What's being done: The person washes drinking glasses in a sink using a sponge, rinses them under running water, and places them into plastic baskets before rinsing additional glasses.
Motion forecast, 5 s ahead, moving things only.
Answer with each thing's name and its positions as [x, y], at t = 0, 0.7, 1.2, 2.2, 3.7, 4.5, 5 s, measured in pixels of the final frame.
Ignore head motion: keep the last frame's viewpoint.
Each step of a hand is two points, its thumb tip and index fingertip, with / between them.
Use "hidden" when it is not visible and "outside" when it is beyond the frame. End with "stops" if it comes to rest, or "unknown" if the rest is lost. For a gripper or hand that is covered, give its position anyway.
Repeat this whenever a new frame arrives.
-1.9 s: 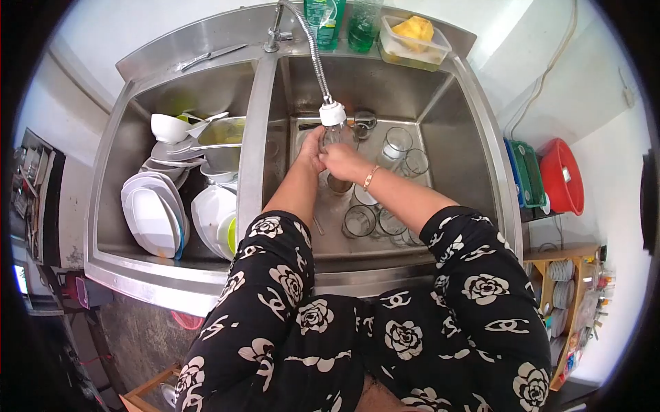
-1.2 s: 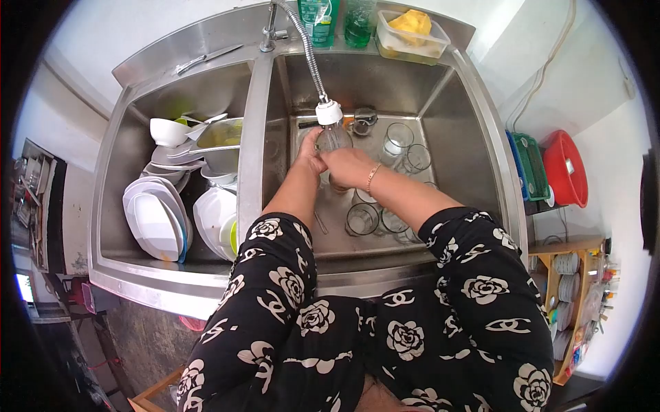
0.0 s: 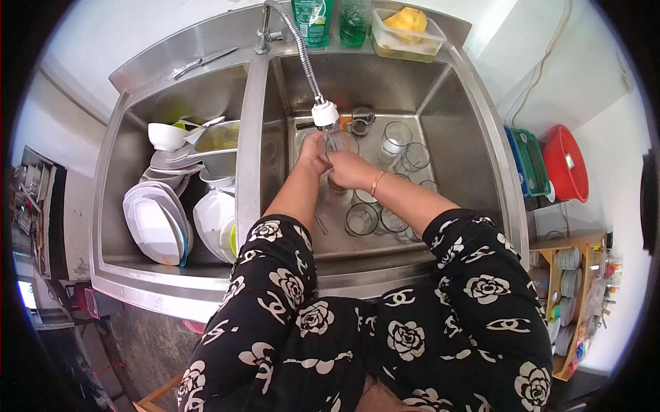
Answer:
left hand: [321, 131]/[333, 131] [325, 129]/[337, 129] [324, 129]/[336, 129] [326, 139]/[336, 145] [314, 131]/[324, 136] [332, 130]/[337, 138] [334, 127]/[319, 130]
right hand: [326, 169]/[327, 166] [340, 171]/[340, 164] [334, 160]/[335, 157] [341, 158]/[342, 158] [340, 128]/[341, 136] [343, 169]/[354, 146] [344, 168]/[351, 151]

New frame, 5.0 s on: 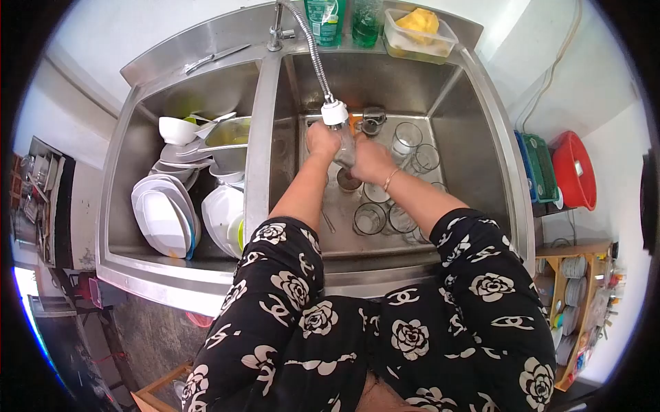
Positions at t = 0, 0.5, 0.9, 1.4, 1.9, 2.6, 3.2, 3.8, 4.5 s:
clear glass mug: [344, 150] [358, 157] [343, 160] [350, 161] [343, 150] [341, 143] [342, 143] [350, 141] [357, 144]
flexible faucet hose with white spray head: [333, 110] [333, 110] [333, 110] [333, 110] [333, 110] [333, 110] [333, 110] [333, 110] [348, 104]
left hand: [344, 126]/[330, 128] [356, 128]/[360, 132] [343, 128]/[356, 140] [347, 125]/[365, 142] [337, 133]/[350, 138] [330, 131]/[346, 133] [336, 134]/[350, 133] [341, 129]/[355, 128] [345, 77]/[349, 80]
right hand: [353, 167]/[361, 151] [351, 148]/[350, 159] [351, 140]/[367, 129] [354, 144]/[365, 139] [347, 146]/[357, 149] [330, 163]/[333, 162] [344, 162]/[348, 159] [360, 154]/[362, 152] [367, 164]/[367, 162]

